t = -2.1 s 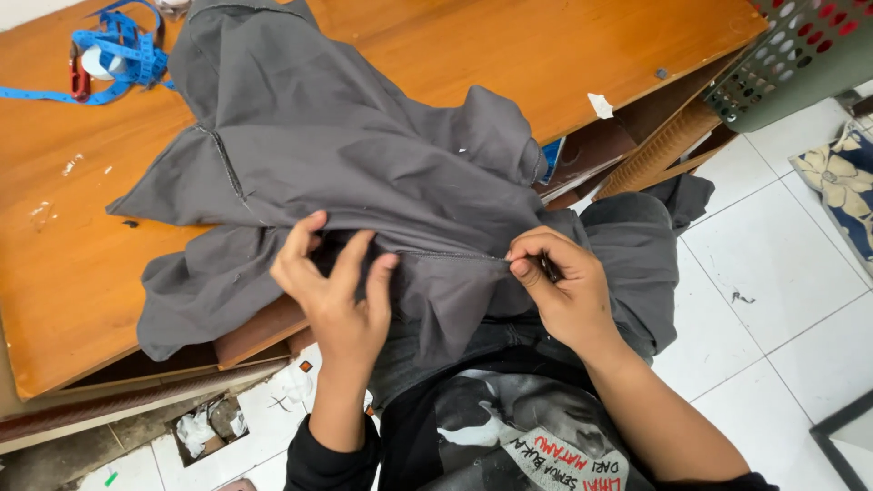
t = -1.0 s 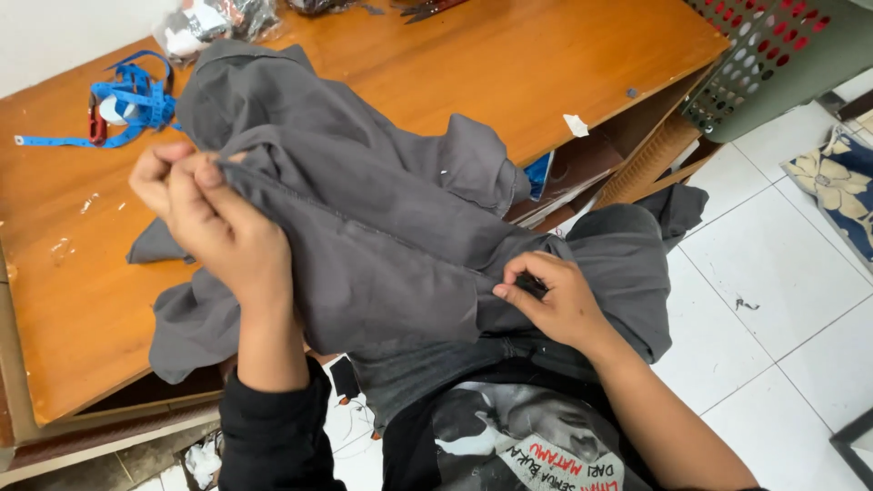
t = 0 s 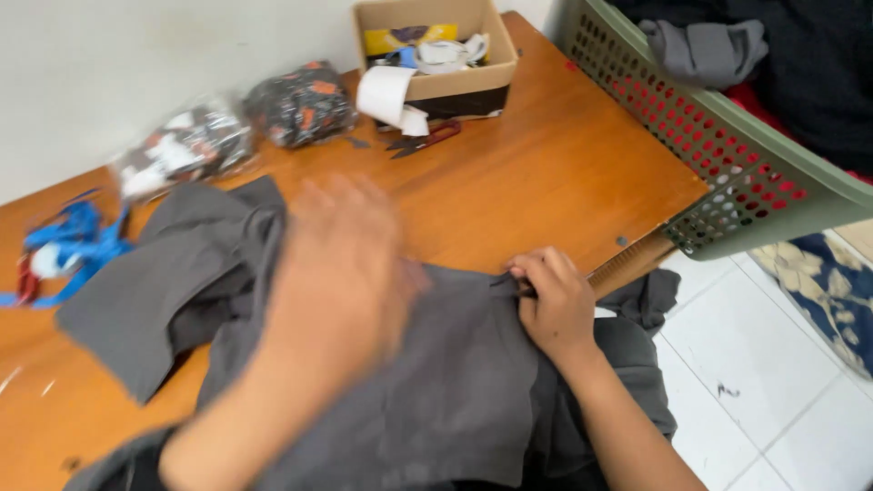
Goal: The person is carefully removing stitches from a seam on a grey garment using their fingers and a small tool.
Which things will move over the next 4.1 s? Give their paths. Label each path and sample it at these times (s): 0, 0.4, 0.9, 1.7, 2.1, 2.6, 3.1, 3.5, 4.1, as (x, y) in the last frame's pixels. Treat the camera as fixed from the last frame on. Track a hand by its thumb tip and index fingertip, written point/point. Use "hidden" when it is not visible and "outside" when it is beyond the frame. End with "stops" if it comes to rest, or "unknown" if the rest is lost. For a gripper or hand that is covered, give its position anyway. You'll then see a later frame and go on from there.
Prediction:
grey garment: (402, 375) (396, 312) (358, 367) (366, 376) (386, 372) (394, 355) (388, 346) stops
black thread snips: (554, 376) (547, 313) (587, 350) (507, 282) (530, 269) (536, 267) (541, 291) (488, 281) (482, 275)
left hand: (421, 277)/(390, 192) (441, 338)/(391, 238) (263, 322)/(301, 225) (271, 340)/(333, 251) (462, 293)/(467, 270) (470, 279)/(481, 275) (461, 260)/(463, 263) stops
right hand: (528, 281)/(510, 265) (516, 310)/(513, 298) (545, 329)/(541, 328) (462, 294)/(471, 278) (482, 270)/(491, 272) (540, 278)/(520, 239) (513, 299)/(526, 271) (489, 288)/(497, 279) (488, 282)/(492, 278)

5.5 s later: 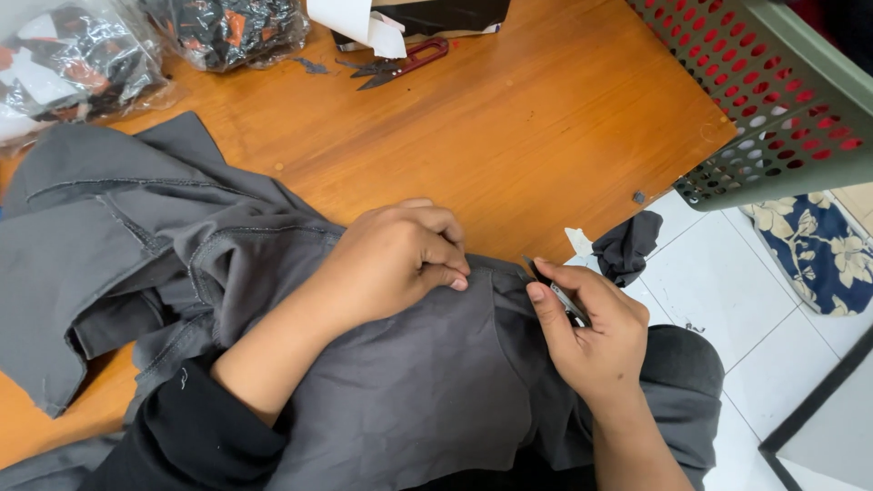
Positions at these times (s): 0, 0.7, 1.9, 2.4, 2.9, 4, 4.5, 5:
black thread snips: (559, 293) (511, 293) (496, 284) (497, 285) (491, 282) (499, 286) (479, 281) (484, 279)
left hand: (457, 280)/(459, 276) (459, 267)/(463, 268) (435, 206)/(439, 218) (453, 232)/(451, 241) (457, 234)/(452, 244) (448, 254)/(460, 251) (444, 244)/(452, 248) (446, 238)/(450, 246)
right hand: (532, 286)/(546, 270) (508, 300)/(523, 289) (505, 290)/(511, 285) (504, 293)/(513, 284) (497, 288)/(503, 282) (503, 297)/(517, 280) (487, 291)/(492, 277) (493, 286)/(500, 277)

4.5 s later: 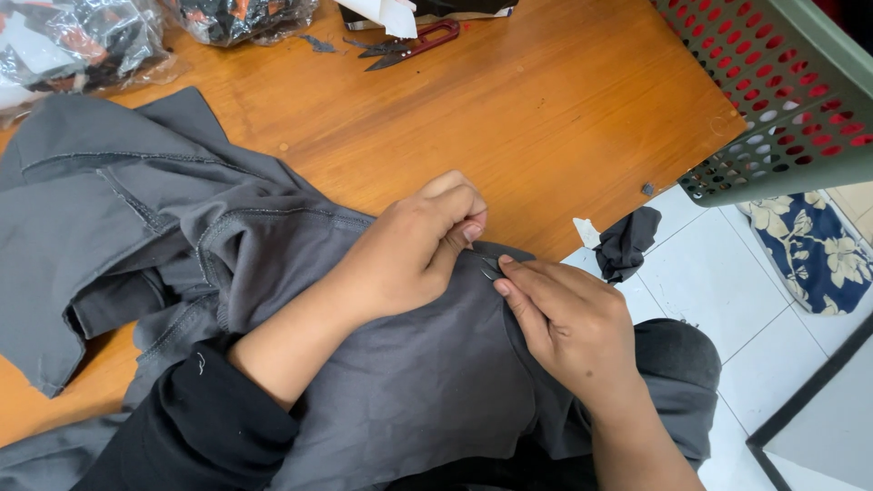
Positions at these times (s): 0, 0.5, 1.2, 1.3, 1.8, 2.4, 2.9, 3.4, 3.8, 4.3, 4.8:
black thread snips: (494, 271) (499, 269) (491, 274) (490, 274) (489, 274) (569, 283) (571, 268) (561, 259) (566, 262) (558, 258) (555, 258)
left hand: (460, 232)/(468, 236) (462, 225)/(467, 234) (460, 227)/(464, 235) (464, 227)/(464, 234) (461, 226)/(466, 234) (377, 190)/(414, 126) (484, 241)/(476, 270) (484, 244)/(482, 278) (484, 241)/(471, 278) stops
right hand: (501, 282)/(508, 267) (507, 277)/(515, 268) (499, 284)/(507, 272) (500, 284)/(506, 273) (497, 283)/(503, 275) (543, 268)/(559, 251) (595, 271)/(560, 240) (506, 267)/(512, 260) (507, 263)/(512, 250) (521, 245)/(511, 245) (516, 244)/(511, 243)

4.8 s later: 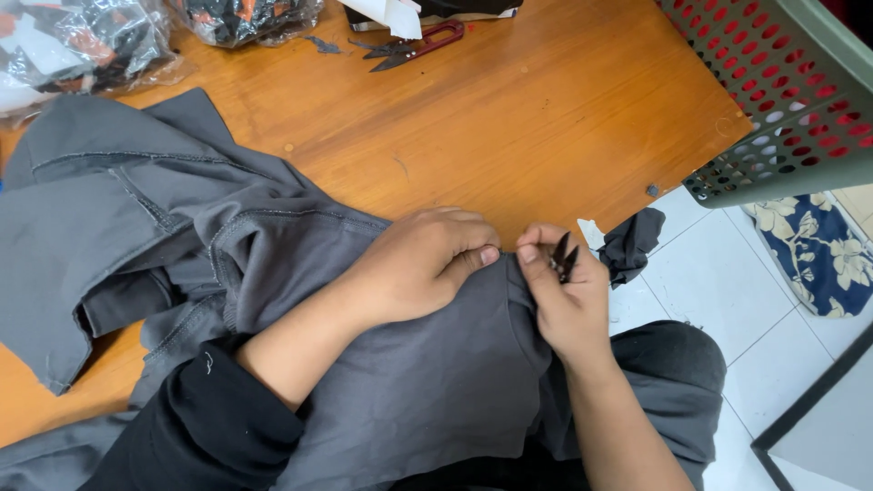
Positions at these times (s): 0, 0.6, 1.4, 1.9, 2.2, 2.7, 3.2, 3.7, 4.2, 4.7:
grey garment: (371, 355) (382, 343) (381, 343) (380, 344) (381, 343) (382, 343) (381, 343) (382, 343) (386, 351) (377, 408)
black thread snips: (562, 259) (541, 290) (516, 265) (512, 263) (519, 262) (518, 261) (518, 260) (519, 262) (600, 317) (583, 488)
left hand: (491, 240)/(478, 277) (496, 254)/(512, 262) (496, 255)/(511, 250) (499, 253)/(511, 250) (500, 248)/(517, 247) (500, 251)/(515, 247) (501, 251)/(513, 248) (504, 255)/(514, 252) (509, 252)/(514, 254) (489, 254)/(483, 247)
right hand: (524, 244)/(518, 243) (519, 284)/(530, 257) (518, 270)/(523, 243) (513, 267)/(517, 244) (525, 267)/(520, 246) (520, 265)/(523, 242) (518, 266)/(522, 243) (520, 265)/(520, 247) (574, 289)/(572, 294) (531, 450)/outside

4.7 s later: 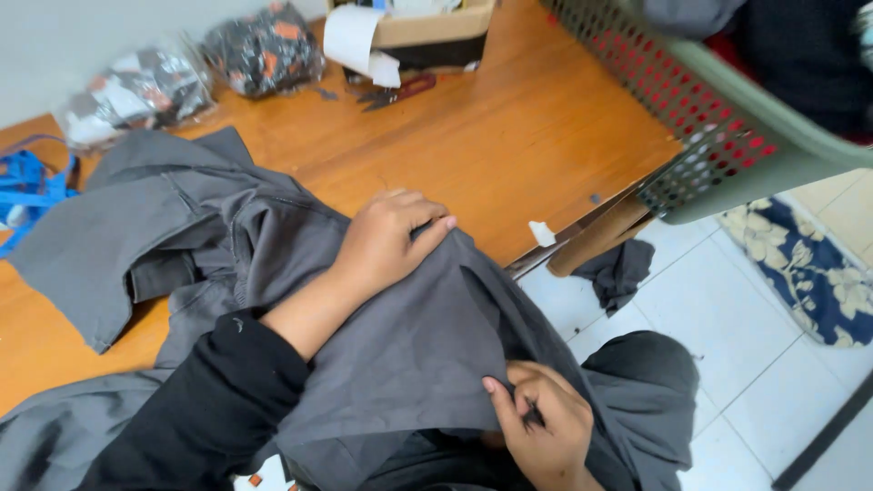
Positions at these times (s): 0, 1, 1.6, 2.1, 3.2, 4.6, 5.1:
grey garment: (362, 334) (339, 420) (341, 376) (374, 375) (416, 449) (411, 439) (418, 452)
black thread snips: (529, 411) hidden (509, 307) (700, 346) outside outside outside
left hand: (445, 224)/(442, 221) (137, 251)/(137, 193) (258, 116)/(282, 140) (355, 360)/(317, 315) outside outside outside
right hand: (490, 385)/(523, 416) (457, 430)/(486, 441) (443, 284)/(502, 331) (628, 282)/(665, 370) outside outside outside

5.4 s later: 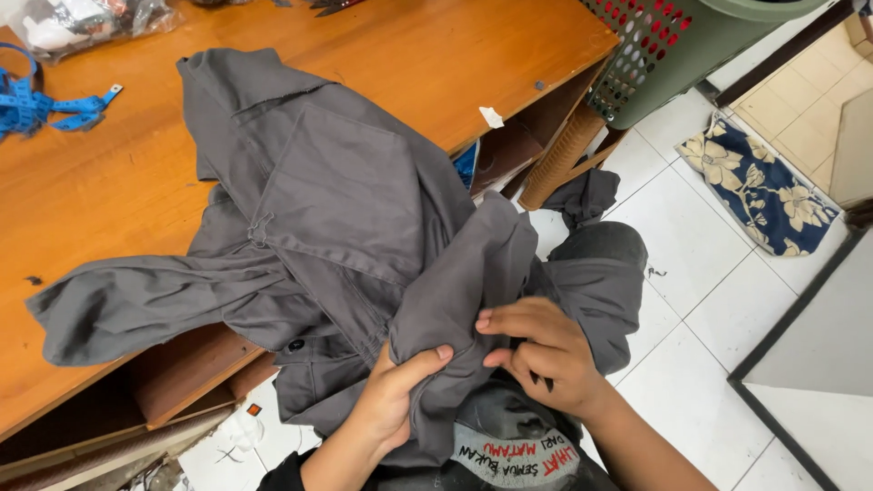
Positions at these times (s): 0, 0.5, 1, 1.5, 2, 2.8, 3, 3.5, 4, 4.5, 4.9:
grey garment: (368, 259) (366, 262) (357, 258) (359, 261) (357, 262) (365, 263) (360, 260) (357, 256) (357, 263) (354, 269) (355, 275)
black thread snips: (542, 381) (546, 390) (551, 400) (556, 397) (545, 384) (528, 366) (528, 379) (527, 415) (548, 410) (566, 354) (515, 366)
left hand: (440, 356)/(453, 330) (434, 355)/(449, 328) (429, 355)/(447, 330) (444, 404)/(457, 343) (419, 367)/(441, 337) (425, 358)/(439, 331) (436, 345)/(450, 338) (427, 315)/(445, 298) (426, 405)/(451, 339) (441, 365)/(445, 343) (416, 346)/(414, 312)
right hand: (481, 358)/(533, 372) (499, 380)/(520, 402) (488, 390)/(544, 397) (491, 384)/(550, 396) (556, 361)/(512, 334) (483, 351)/(525, 359) (478, 373)/(512, 390) (481, 374)/(513, 393) (485, 375)/(532, 399) (514, 325)/(548, 362) (465, 372)/(507, 380)

